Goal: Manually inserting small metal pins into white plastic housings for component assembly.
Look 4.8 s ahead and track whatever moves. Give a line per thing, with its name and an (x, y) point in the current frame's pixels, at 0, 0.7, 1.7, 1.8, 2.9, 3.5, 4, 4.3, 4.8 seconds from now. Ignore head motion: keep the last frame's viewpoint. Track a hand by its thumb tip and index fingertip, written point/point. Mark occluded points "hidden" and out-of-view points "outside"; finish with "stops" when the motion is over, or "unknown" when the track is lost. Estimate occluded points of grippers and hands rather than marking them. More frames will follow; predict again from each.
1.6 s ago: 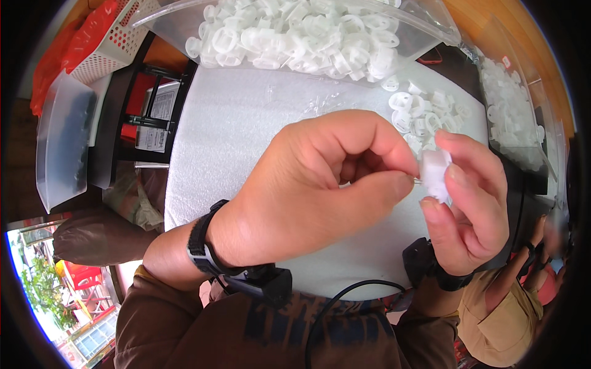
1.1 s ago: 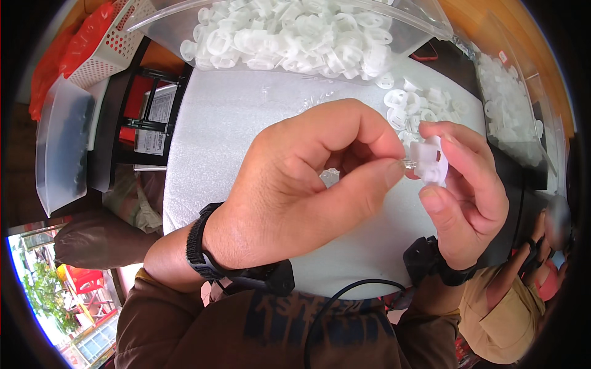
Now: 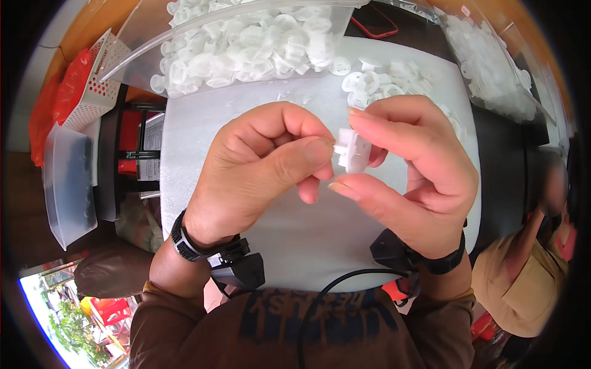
white plastic housing: (353, 150) (347, 158) (435, 138) (436, 140) (393, 133) (382, 151) (390, 152) (392, 157) (389, 159)
small two-legged metal pin: hidden hidden (318, 160) (324, 157) (344, 143) (349, 160) (351, 162) (355, 163) (355, 167)
left hand: (321, 143)/(326, 142) (315, 137)/(334, 137) (304, 158)/(300, 151) (316, 153)/(313, 148) (326, 150)/(327, 140) (330, 162)/(326, 141) (332, 172)/(325, 144) (334, 173)/(328, 149) (334, 175)/(332, 153)
right hand: (351, 187)/(356, 121) (346, 179)/(348, 122) (440, 140)/(443, 126) (441, 140)/(441, 128) (406, 137)/(377, 97) (399, 178)/(370, 113) (417, 176)/(373, 112) (423, 176)/(369, 116) (423, 174)/(366, 121)

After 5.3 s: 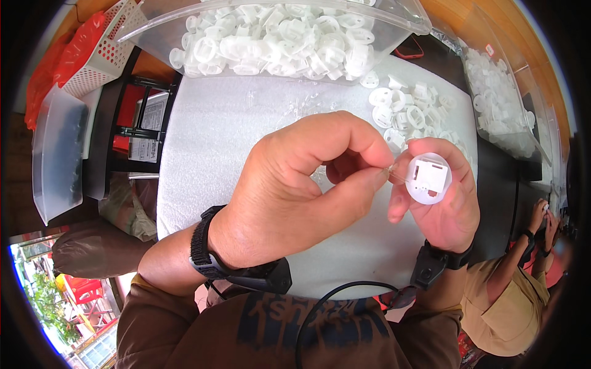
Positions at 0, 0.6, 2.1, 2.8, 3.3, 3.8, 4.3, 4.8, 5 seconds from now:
white plastic housing: (428, 178) (433, 181) (431, 188) (429, 180) (415, 181) (419, 172) (414, 176) (410, 182) (411, 184)
small two-legged metal pin: (391, 169) (394, 171) (410, 200) (403, 191) (399, 183) (395, 174) (390, 175) stops
left hand: (366, 179)/(378, 163) (368, 179)/(375, 160) (387, 206)/(386, 194) (368, 194)/(383, 183) (367, 197)/(382, 187) (373, 189)/(375, 171) (365, 185)/(378, 169) (362, 187)/(379, 166) (363, 194)/(369, 177)
right hand: (458, 192)/(406, 138) (465, 196)/(410, 140) (467, 191)/(399, 159) (455, 195)/(410, 143) (442, 191)/(400, 149) (421, 208)/(423, 135) (437, 212)/(426, 132) (404, 225)/(426, 171) (399, 215)/(426, 181)

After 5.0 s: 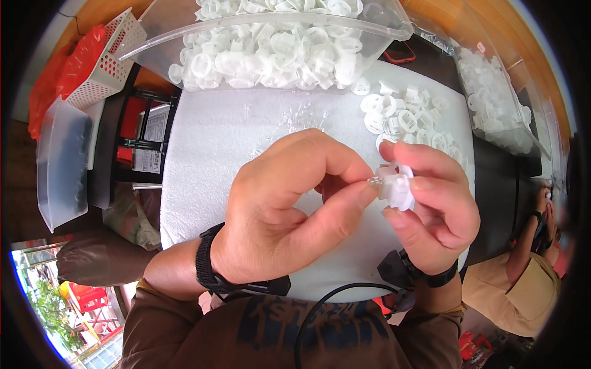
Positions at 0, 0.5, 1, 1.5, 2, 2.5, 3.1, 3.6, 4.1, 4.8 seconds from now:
white plastic housing: (397, 186) (391, 181) (390, 182) (383, 186) (396, 183) (503, 100) hidden hidden hidden hidden
white plastic housing: hidden hidden hidden hidden hidden hidden (411, 152) (403, 153) (393, 144) (388, 156)
small two-legged metal pin: (375, 181) (376, 191) (373, 187) (365, 188) (359, 178) hidden hidden hidden hidden hidden
small two-legged metal pin: hidden hidden hidden hidden hidden hidden (349, 195) (342, 177) (327, 142) (381, 165)
left hand: (350, 197)/(355, 181) (354, 201)/(366, 186) (350, 194)/(364, 179) (356, 195)/(354, 183) (351, 179)/(353, 167) (346, 166)/(347, 145) (328, 164)/(335, 155) (335, 181)/(338, 181) (299, 117)/(302, 111) (350, 180)/(357, 152)
right hand: (388, 217)/(409, 182) (392, 216)/(397, 146) (386, 216)/(403, 158) (381, 218)/(397, 162) (386, 214)/(409, 160) (519, 119)/(502, 98) (415, 158)/(420, 143) (415, 164)/(417, 155) (404, 158)/(400, 130) (409, 177)/(393, 127)

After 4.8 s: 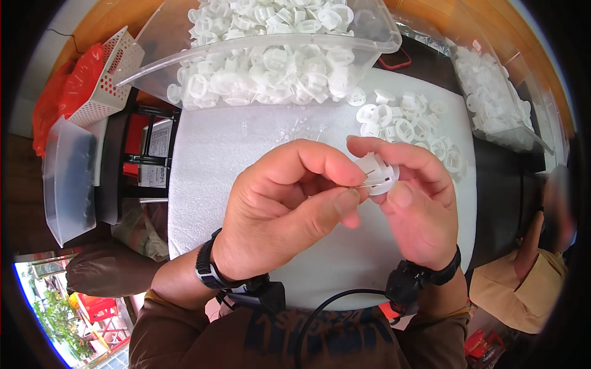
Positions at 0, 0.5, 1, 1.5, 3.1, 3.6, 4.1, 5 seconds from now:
white plastic housing: (378, 173) (375, 173) (384, 179) (385, 182) (391, 207) hidden hidden (391, 206)
small two-legged metal pin: (368, 185) (374, 198) (361, 189) (362, 189) (367, 204) (367, 206) (368, 207) hidden
left hand: (340, 199)/(346, 173) (343, 207)/(352, 190) (337, 200)/(340, 181) (336, 200)/(339, 181) (339, 215)/(355, 210) (334, 214)/(351, 217) (339, 214)/(353, 213) (335, 209)/(357, 211)
right hand: (400, 193)/(383, 143) (407, 192)/(382, 131) (406, 202)/(390, 123) (420, 198)/(403, 151) (433, 199)/(372, 166) unknown

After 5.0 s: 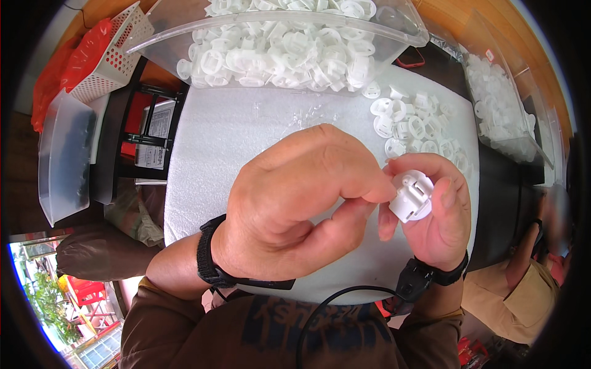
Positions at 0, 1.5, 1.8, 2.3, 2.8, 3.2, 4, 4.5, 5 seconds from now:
white plastic housing: (412, 196) (406, 180) (410, 179) (419, 181) (416, 177) (411, 176) (402, 193) (399, 182) (397, 184)
small two-legged metal pin: hidden (384, 192) (386, 192) (387, 194) (389, 194) (396, 192) (387, 192) (382, 182) (380, 178)
left hand: (357, 195)/(384, 196) (358, 206)/(368, 184) (357, 208)/(366, 186) (357, 207)/(367, 186) (364, 205)/(372, 191) (370, 204)/(378, 192) (372, 198)/(378, 185) (358, 186)/(365, 170) (368, 179)/(369, 170)
right hand: (453, 185)/(390, 162) (412, 232)/(427, 171) (417, 225)/(431, 156) (412, 229)/(441, 176) (411, 208)/(431, 171) (408, 208)/(426, 168) (392, 226)/(414, 169) (397, 221)/(414, 164) (385, 215)/(407, 168)

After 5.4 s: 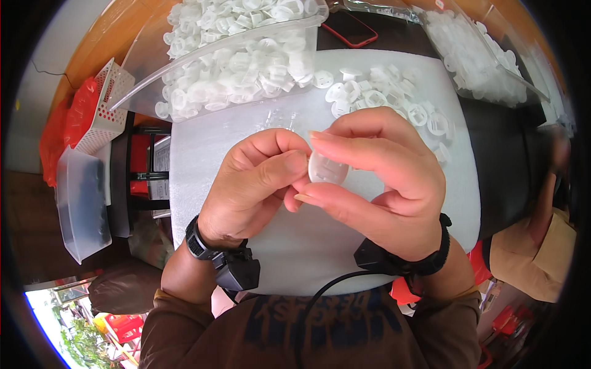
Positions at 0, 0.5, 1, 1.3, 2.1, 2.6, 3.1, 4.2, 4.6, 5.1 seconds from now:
white plastic housing: (327, 167) (322, 165) (309, 183) (307, 179) hidden hidden hidden hidden hidden hidden
white plastic housing: hidden (427, 160) (427, 160) (427, 160) (427, 160) (430, 162) (361, 122) (323, 130) (319, 146) (320, 144)
small two-legged metal pin: hidden hidden hidden hidden hidden hidden (312, 151) (283, 138) (279, 146) (293, 152)
left hand: (295, 152)/(306, 151) (290, 149)/(313, 143) (287, 160)/(319, 142) (285, 164)/(319, 148) (232, 133)/(243, 122) (310, 173)/(307, 170) (301, 156)/(299, 157) (274, 144)/(293, 129) (279, 156)/(281, 130) (286, 154)/(284, 139)
right hand: (321, 191)/(318, 140) (315, 191)/(310, 142) (299, 208)/(293, 154) (298, 205)/(286, 143) (468, 105)/(469, 84) (434, 166)/(432, 147) (365, 136)/(363, 108) (340, 137)/(324, 94) (329, 168)/(318, 104) (324, 166)/(317, 116)

